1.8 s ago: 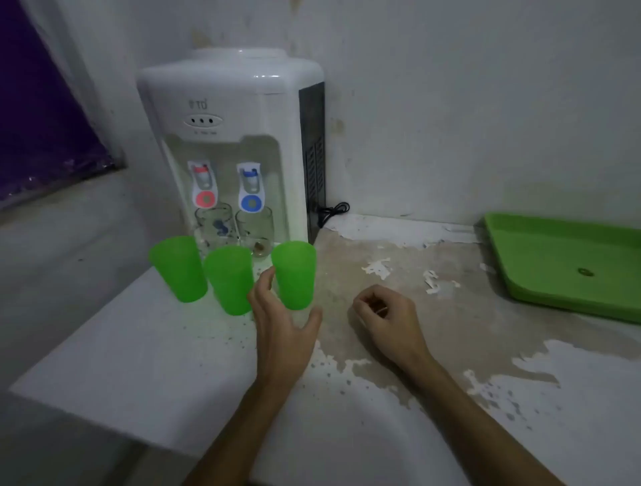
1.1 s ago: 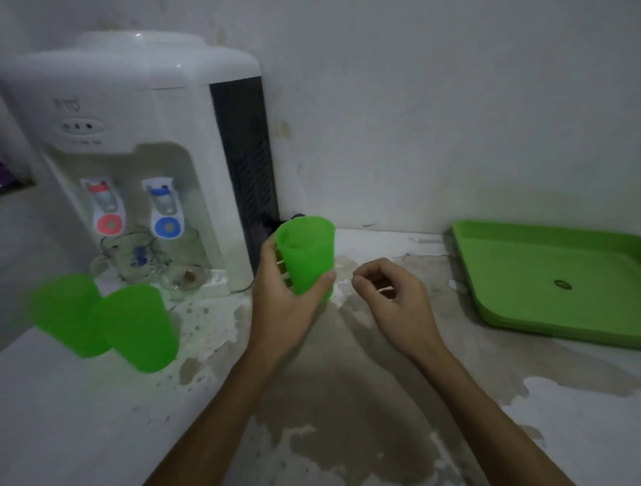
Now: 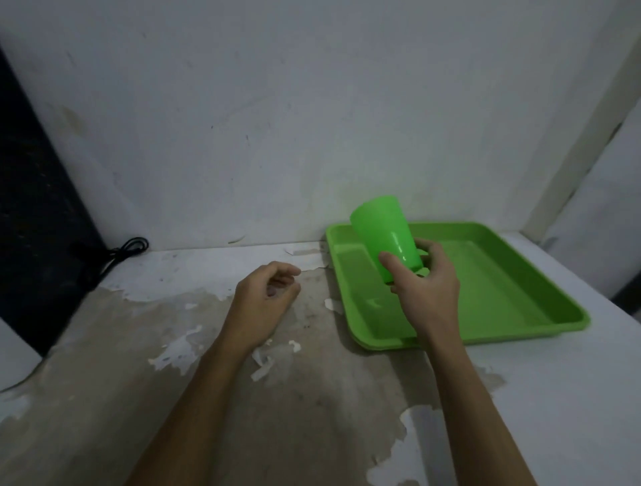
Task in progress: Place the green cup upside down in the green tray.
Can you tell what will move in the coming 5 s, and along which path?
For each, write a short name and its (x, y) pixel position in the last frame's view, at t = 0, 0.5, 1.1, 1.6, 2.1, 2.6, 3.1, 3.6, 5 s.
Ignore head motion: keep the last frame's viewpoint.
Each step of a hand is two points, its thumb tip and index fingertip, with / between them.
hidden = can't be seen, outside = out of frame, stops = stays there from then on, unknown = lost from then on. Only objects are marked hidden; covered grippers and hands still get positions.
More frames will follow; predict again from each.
green plastic cup: (386, 235) (366, 244) (359, 236) stops
green plastic cup: outside outside outside outside outside outside outside (302, 291) (417, 236)
left hand: (295, 284)/(300, 274) (296, 287)/(301, 280) (294, 288)/(299, 282) (276, 292)/(284, 286) outside outside outside (290, 238)/(267, 231) (316, 280)/(321, 278)
right hand: (382, 254)/(403, 244) (357, 238)/(388, 217) (357, 258)/(380, 233) (312, 268)/(313, 259) (68, 353)/(52, 369) outside (84, 358)/(79, 368) (318, 283)/(302, 276) (404, 231)/(428, 218)

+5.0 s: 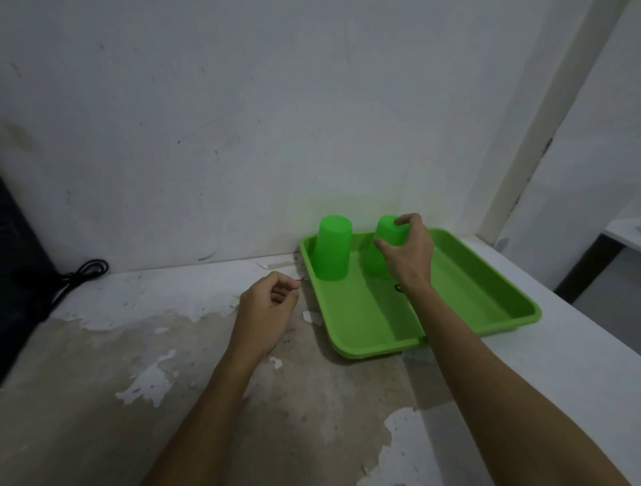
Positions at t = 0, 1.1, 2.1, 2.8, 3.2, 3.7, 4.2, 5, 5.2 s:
green plastic cup: hidden hidden hidden hidden outside (405, 264) (458, 251) (439, 240) (439, 239)
left hand: (293, 293)/(298, 291) (229, 340)/(236, 338) unknown
right hand: (375, 240)/(396, 227) (297, 299)/(296, 303) outside outside (116, 323)/(62, 355) (415, 245)/(408, 241) (435, 246)/(469, 220) (430, 247)/(447, 221) (431, 248)/(447, 220)

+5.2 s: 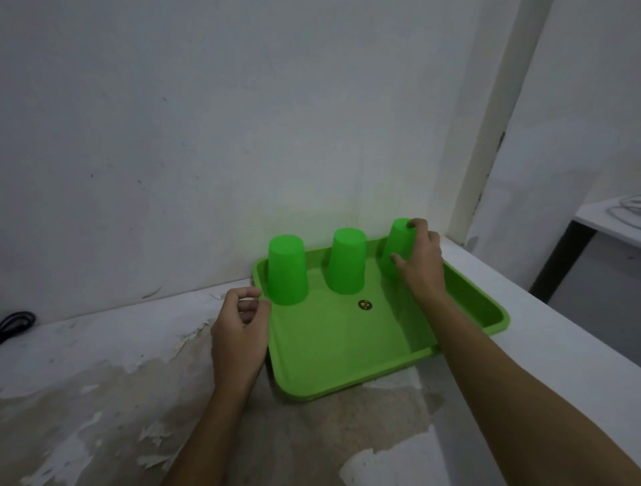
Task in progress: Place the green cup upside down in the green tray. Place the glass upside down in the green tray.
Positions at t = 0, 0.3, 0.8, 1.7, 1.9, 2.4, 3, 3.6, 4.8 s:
clear glass mug: outside outside outside outside outside outside outside (202, 330) (358, 317)
left hand: (263, 299)/(260, 292) (264, 299)/(259, 293) (237, 334)/(241, 330) outside outside outside outside (173, 338)/(152, 370) (258, 351)/(261, 359)
right hand: (394, 257)/(407, 226) (392, 259)/(415, 223) (342, 295)/(343, 298) outside outside outside outside (216, 308)/(180, 327) (327, 339)/(349, 287)

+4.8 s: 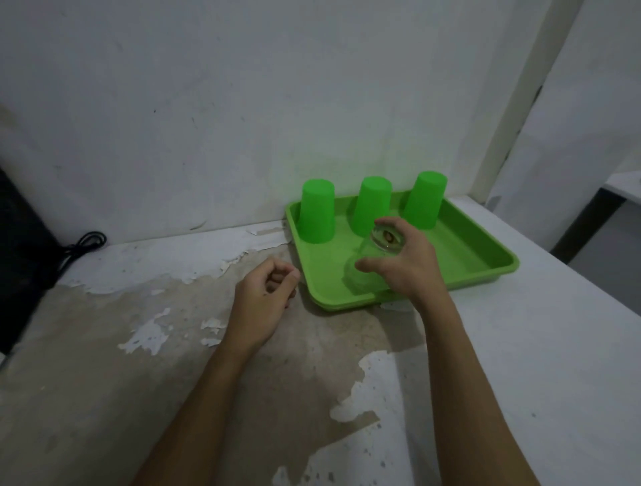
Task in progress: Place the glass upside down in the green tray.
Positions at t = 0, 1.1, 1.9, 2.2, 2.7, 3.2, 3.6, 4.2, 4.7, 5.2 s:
glass mug with blue flower print: outside outside outside outside outside outside outside outside (208, 266) (418, 188)
left hand: (294, 273)/(297, 277) (297, 276)/(299, 280) (277, 287)/(280, 289) (132, 348)/(135, 334) outside outside outside outside (201, 268)/(149, 300) (365, 232)/(347, 208)
right hand: (353, 265)/(375, 225) (362, 261)/(365, 235) (258, 242)/(263, 230) (138, 317)/(133, 319) outside outside outside outside (241, 225)/(168, 244) (453, 152)/(411, 174)

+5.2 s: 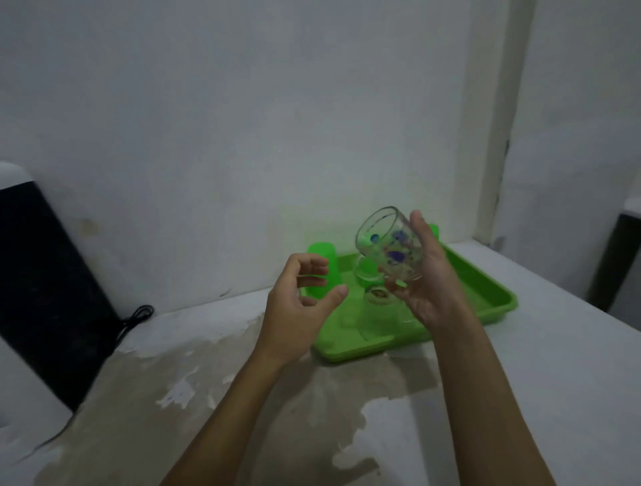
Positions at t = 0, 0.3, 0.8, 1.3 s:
glass mug with blue flower print: (391, 243) (445, 258) (436, 285) (429, 294)
left hand: (344, 286)/(326, 268) (380, 295)/(365, 277) (397, 323)/(381, 296) (397, 323)/(380, 293)
right hand: (407, 214)/(382, 233) (435, 230)/(450, 240) (419, 291)/(428, 263) (423, 305)/(417, 267)

